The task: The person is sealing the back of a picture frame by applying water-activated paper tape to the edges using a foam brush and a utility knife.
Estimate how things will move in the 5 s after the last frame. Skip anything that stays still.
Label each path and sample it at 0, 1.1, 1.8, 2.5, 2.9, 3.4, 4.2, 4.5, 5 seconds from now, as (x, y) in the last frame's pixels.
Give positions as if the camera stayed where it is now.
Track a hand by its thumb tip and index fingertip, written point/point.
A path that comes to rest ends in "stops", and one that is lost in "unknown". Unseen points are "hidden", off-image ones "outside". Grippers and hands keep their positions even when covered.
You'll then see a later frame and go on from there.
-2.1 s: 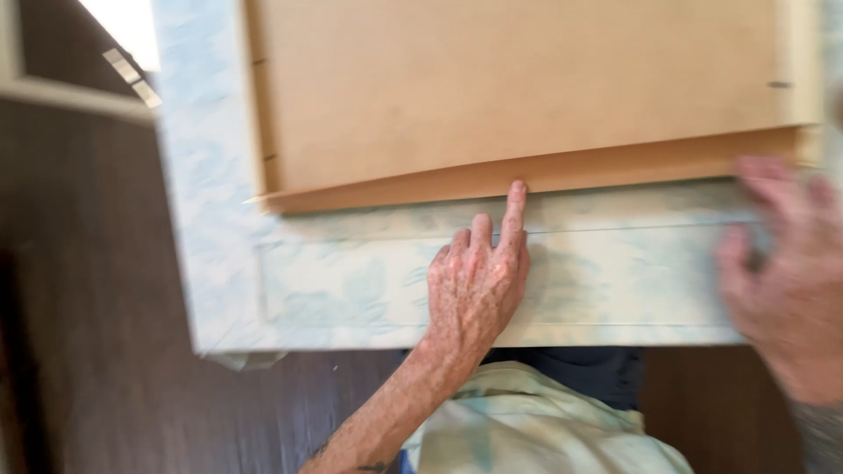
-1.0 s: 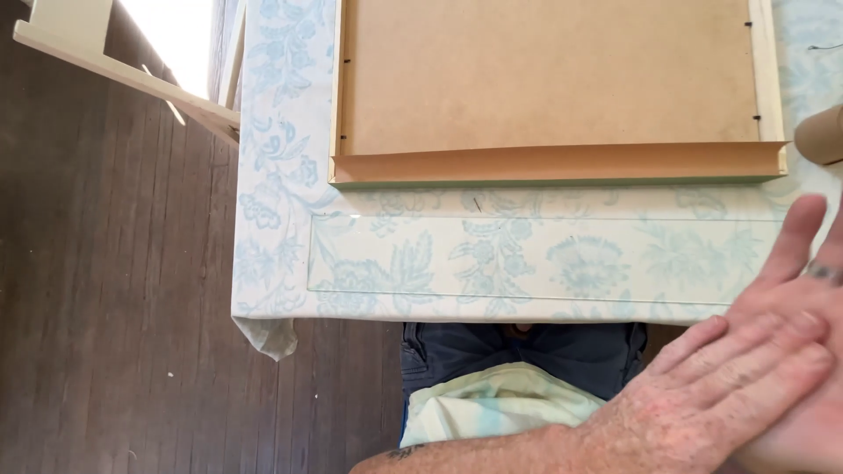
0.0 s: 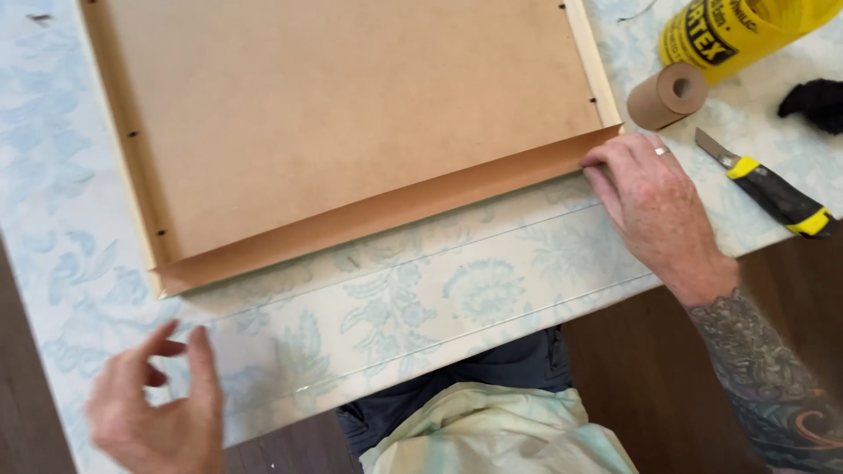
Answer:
brown paper tape strip: (395, 211) (375, 215) (306, 243) (215, 287) (335, 226) (427, 197) (402, 195) (376, 188) (288, 206)
left hand: (194, 329)/(178, 323) (176, 302)/(163, 307) (171, 306)/(142, 298) (118, 315)/(112, 317) (157, 309)/(136, 286) (165, 305)/(180, 285) (180, 292)/(180, 288) (176, 287)/(171, 282) (153, 292)/(144, 304)
right hand: (588, 179)/(590, 161) (570, 180)/(571, 168) (332, 251)/(324, 239) (189, 295)/(192, 282) (219, 282)/(210, 279) (501, 208)/(502, 190) (561, 205)/(559, 185) (480, 220)/(476, 205) (282, 281)/(282, 259)

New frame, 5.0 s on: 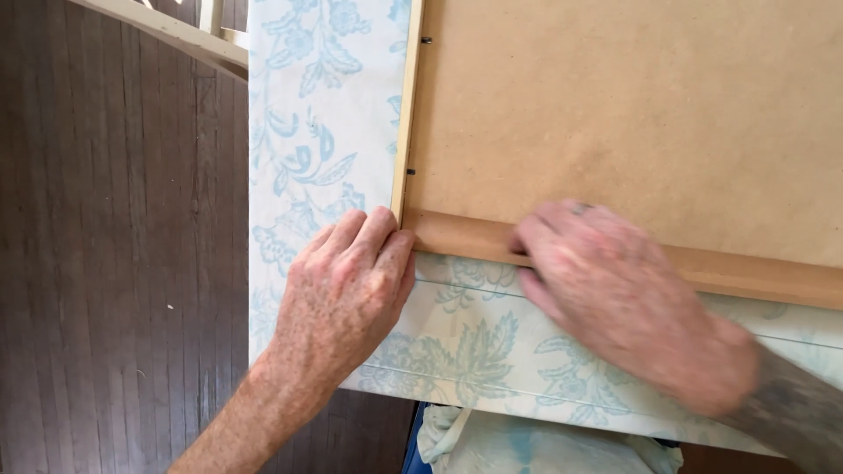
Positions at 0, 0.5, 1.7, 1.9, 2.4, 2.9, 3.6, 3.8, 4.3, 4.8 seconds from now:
brown paper tape strip: (685, 269) (693, 270) (622, 287) (627, 285) (664, 282) (686, 277) (639, 270) (588, 265) (689, 272) (700, 271)
left hand: (404, 242)/(395, 253) (409, 250)/(401, 255) (388, 247)/(394, 238) (404, 249)/(404, 234) (493, 261)/(496, 249) (496, 256)/(497, 245) (484, 241)/(488, 246) (447, 244)/(441, 232) (414, 232)/(403, 242) (399, 234)/(401, 223)
right hand: (519, 278)/(527, 253) (493, 253)/(479, 252) outside outside (817, 320)/(818, 296) (741, 301)/(746, 287) (658, 289)/(663, 273) (615, 281)/(619, 267) (527, 275)/(527, 256) (471, 264)/(465, 242)

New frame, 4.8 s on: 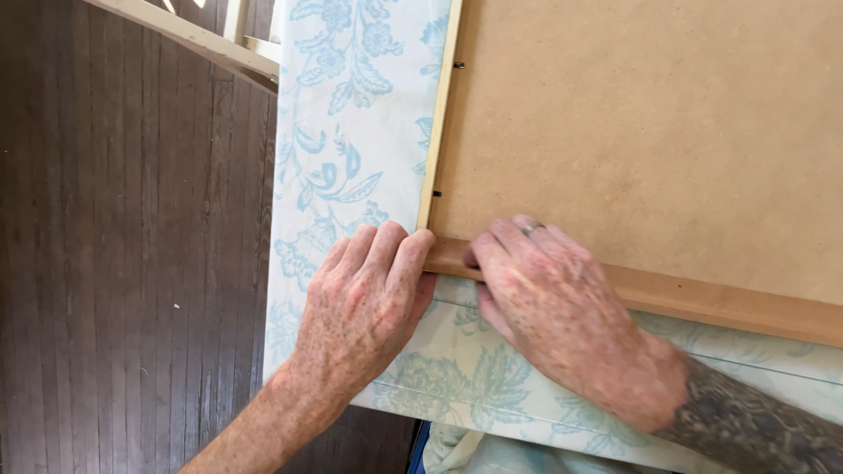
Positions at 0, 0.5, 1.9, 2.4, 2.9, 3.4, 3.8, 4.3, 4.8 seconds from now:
brown paper tape strip: (718, 304) (710, 306) (670, 306) (693, 309) stops
black cloth rag: hidden hidden hidden outside outside outside outside outside (638, 304)
left hand: (415, 257)/(419, 247) (429, 267)/(429, 265) unknown
right hand: (486, 288)/(481, 267) (511, 293)/(514, 270) outside outside outside outside outside outside (634, 307)/(607, 284)

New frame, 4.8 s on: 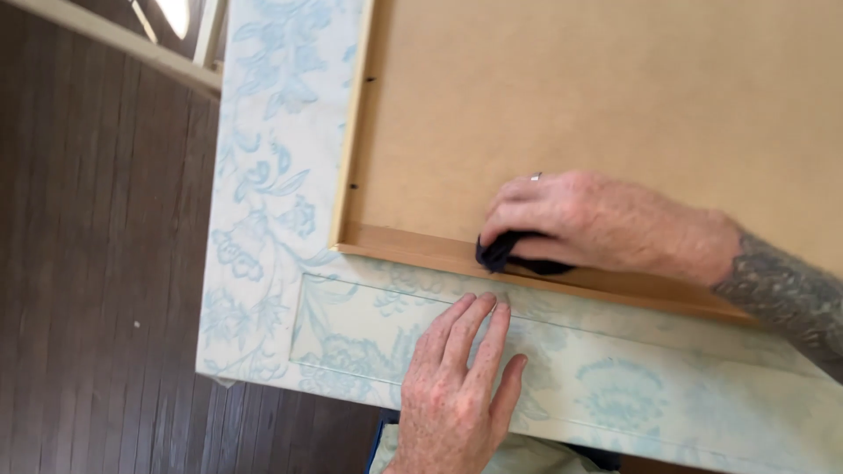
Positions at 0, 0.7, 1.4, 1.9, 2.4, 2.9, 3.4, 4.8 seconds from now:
black cloth rag: (511, 254) (397, 233) (351, 239) (597, 258) (712, 283) (630, 266) (634, 266) (826, 268)
left hand: (520, 352)/(505, 311) (465, 315)/(449, 273) (475, 328)/(452, 275) (488, 331)/(455, 277) (496, 324)/(456, 274) (489, 322)/(452, 274) (490, 325)/(454, 274) (447, 320)/(422, 275)
right hand: (511, 259)/(492, 243) (422, 243)/(395, 237) (372, 237)/(351, 236) (600, 272)/(591, 274) (727, 295)/(694, 294) (639, 281)/(610, 274) (657, 263)/(623, 263) outside/(825, 309)

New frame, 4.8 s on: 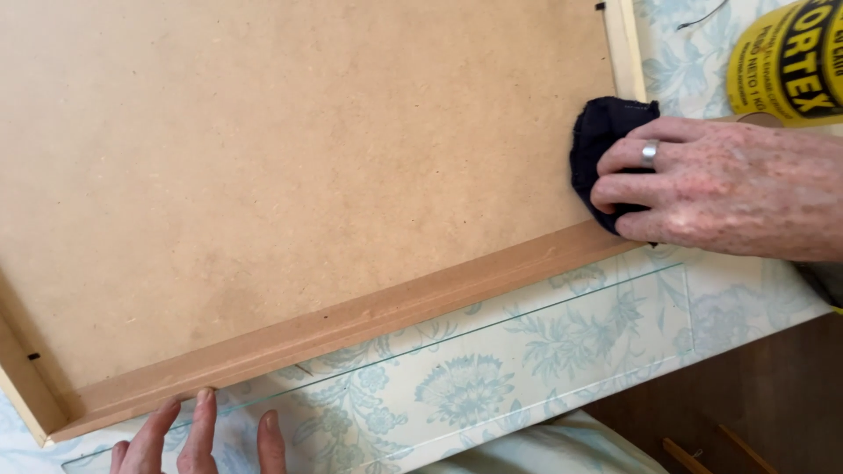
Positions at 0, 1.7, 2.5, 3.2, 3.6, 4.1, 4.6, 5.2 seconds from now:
black cloth rag: (610, 158) (641, 256) (234, 407) (163, 444) outside (352, 376) outside (1, 429)
left hand: (267, 412)/(202, 392) (62, 447)/outside (32, 466)/outside outside outside (33, 473)/outside outside (8, 449)/outside
right hand: (666, 205)/(622, 201) (656, 271)/(618, 234) (283, 360)/(250, 362) (220, 390)/(167, 375) (22, 448)/(45, 424) (346, 335)/(343, 337) (35, 418)/outside (64, 434)/(42, 411)

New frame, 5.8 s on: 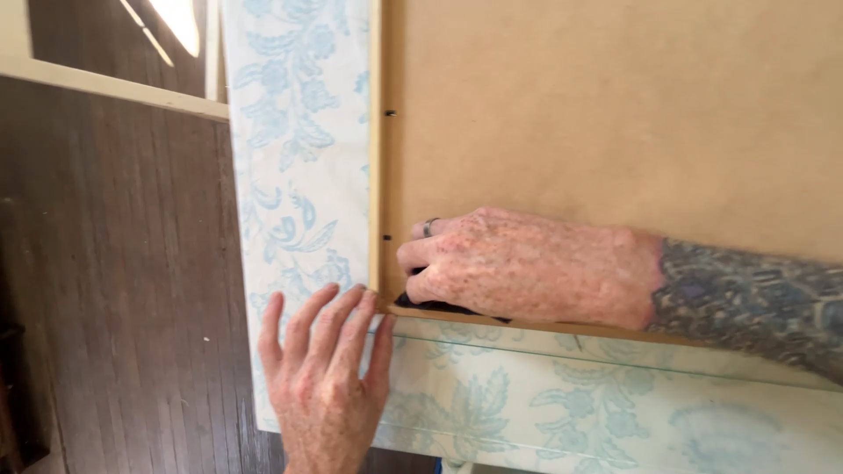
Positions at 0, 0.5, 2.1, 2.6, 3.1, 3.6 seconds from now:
brown paper tape strip: (632, 333) (632, 333) (632, 333) (632, 333) (682, 309) (686, 317)
black cloth rag: (428, 303) (684, 323) hidden outside hidden hidden
wooden picture frame: (645, 138) (645, 138) (645, 138) (645, 138) (645, 58) (683, 40)
left hand: (385, 312)/(373, 297) (382, 311)/(373, 303) outside outside (763, 436)/(663, 333) outside/(667, 341)
right hand: (431, 305)/(446, 308) (721, 327)/(668, 329) unknown

